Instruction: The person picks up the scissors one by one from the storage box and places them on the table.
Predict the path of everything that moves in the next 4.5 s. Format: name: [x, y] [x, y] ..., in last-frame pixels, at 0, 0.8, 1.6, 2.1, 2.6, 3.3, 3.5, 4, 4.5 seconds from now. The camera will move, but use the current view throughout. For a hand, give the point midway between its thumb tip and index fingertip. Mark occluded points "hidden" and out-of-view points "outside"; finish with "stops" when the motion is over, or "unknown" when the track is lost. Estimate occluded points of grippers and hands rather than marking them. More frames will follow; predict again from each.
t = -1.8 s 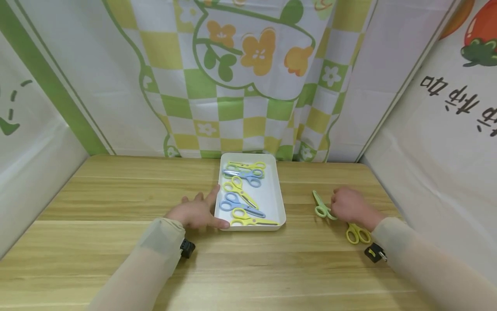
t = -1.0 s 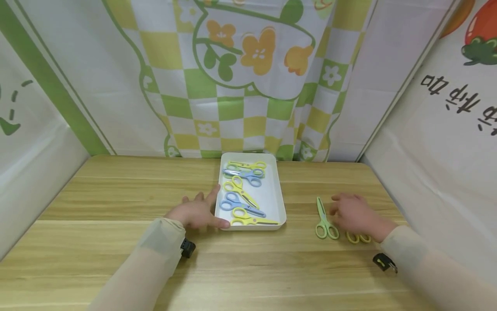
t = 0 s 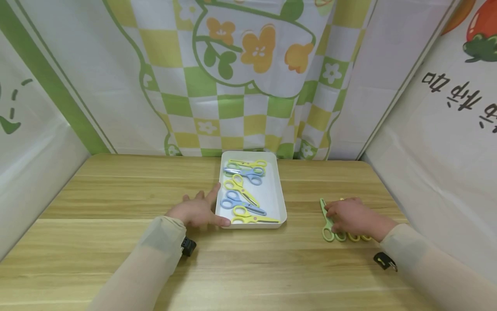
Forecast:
blue scissors: [246, 174] [246, 174] [246, 174] [248, 178] [250, 183] stops
right hand: [319, 222] [318, 217] [258, 182] [248, 190] [253, 186] [260, 180] [262, 183] stops

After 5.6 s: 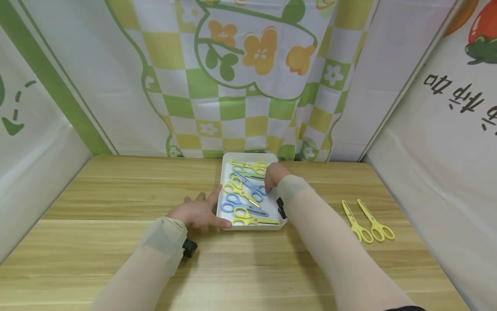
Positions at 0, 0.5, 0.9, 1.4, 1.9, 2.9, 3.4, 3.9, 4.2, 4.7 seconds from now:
blue scissors: [252, 187] [253, 188] [253, 188] [255, 188] [260, 184] [288, 166] [300, 164] [307, 194] [307, 212] [305, 228]
right hand: [262, 187] [263, 188] [263, 189] [264, 187] [267, 183] [287, 180] [298, 177] [318, 197] [318, 212] [313, 226]

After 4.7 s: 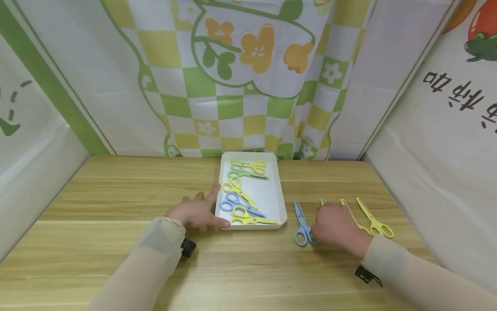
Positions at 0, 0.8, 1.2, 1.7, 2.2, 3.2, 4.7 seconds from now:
blue scissors: [304, 227] [306, 232] [306, 233] [311, 240] stops
right hand: [312, 226] [303, 242] [302, 237] [261, 215] [242, 227] [271, 200] [271, 200]

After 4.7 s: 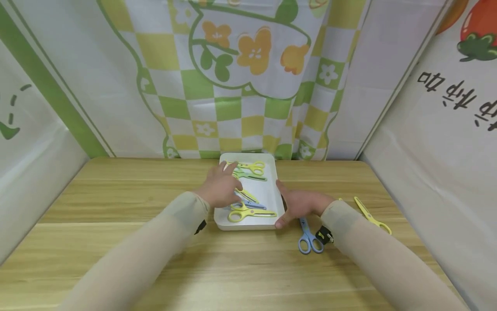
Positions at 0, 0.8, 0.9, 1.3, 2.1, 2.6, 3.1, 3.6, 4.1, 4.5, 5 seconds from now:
yellow scissors: [248, 213] [249, 213] [250, 213] [250, 215] [248, 214] [253, 206] [248, 210] [255, 265] [255, 277] [264, 274] [281, 262]
left hand: [236, 195] [230, 198] [230, 199] [229, 204] [227, 202] [226, 203] [222, 211] [226, 256] [231, 272] [244, 285] [267, 275]

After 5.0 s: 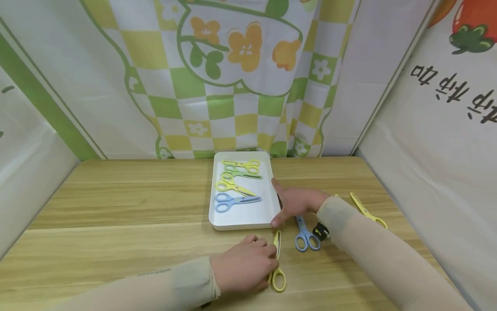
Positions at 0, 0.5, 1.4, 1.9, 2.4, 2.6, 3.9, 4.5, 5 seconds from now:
yellow scissors: [276, 262] [285, 253] stops
blue scissors: [235, 201] [235, 201] [235, 201] [238, 199] [250, 201] [246, 204] [246, 204] [243, 202] [240, 199]
left hand: [263, 275] [273, 264] [275, 238] [233, 218] [238, 217] [233, 196] [223, 186] [221, 189] [217, 196]

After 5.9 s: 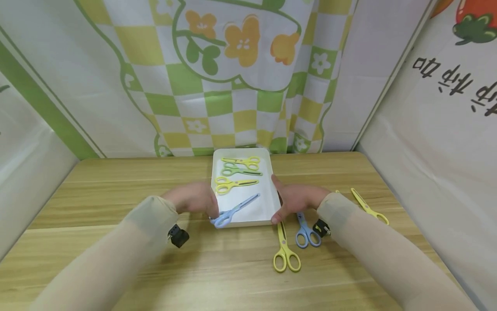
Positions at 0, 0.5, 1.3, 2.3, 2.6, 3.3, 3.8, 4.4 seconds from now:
blue scissors: [232, 212] [230, 237] [231, 255] [251, 251] [254, 252] [256, 260] [250, 263] [250, 263]
left hand: [207, 215] [204, 237] [211, 257] [241, 272] [245, 272] [253, 260] [235, 198] [228, 198]

